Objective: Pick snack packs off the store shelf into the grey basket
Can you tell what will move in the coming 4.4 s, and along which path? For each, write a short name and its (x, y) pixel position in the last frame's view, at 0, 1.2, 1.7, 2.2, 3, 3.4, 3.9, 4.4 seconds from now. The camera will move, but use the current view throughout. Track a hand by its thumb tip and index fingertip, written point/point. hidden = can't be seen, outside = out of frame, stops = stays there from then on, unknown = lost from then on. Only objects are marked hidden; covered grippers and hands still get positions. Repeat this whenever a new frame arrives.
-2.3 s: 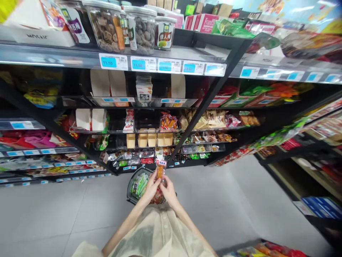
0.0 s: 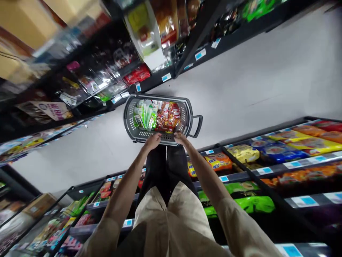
left hand: (159, 138)/(161, 136) (160, 170)/(163, 168) unknown

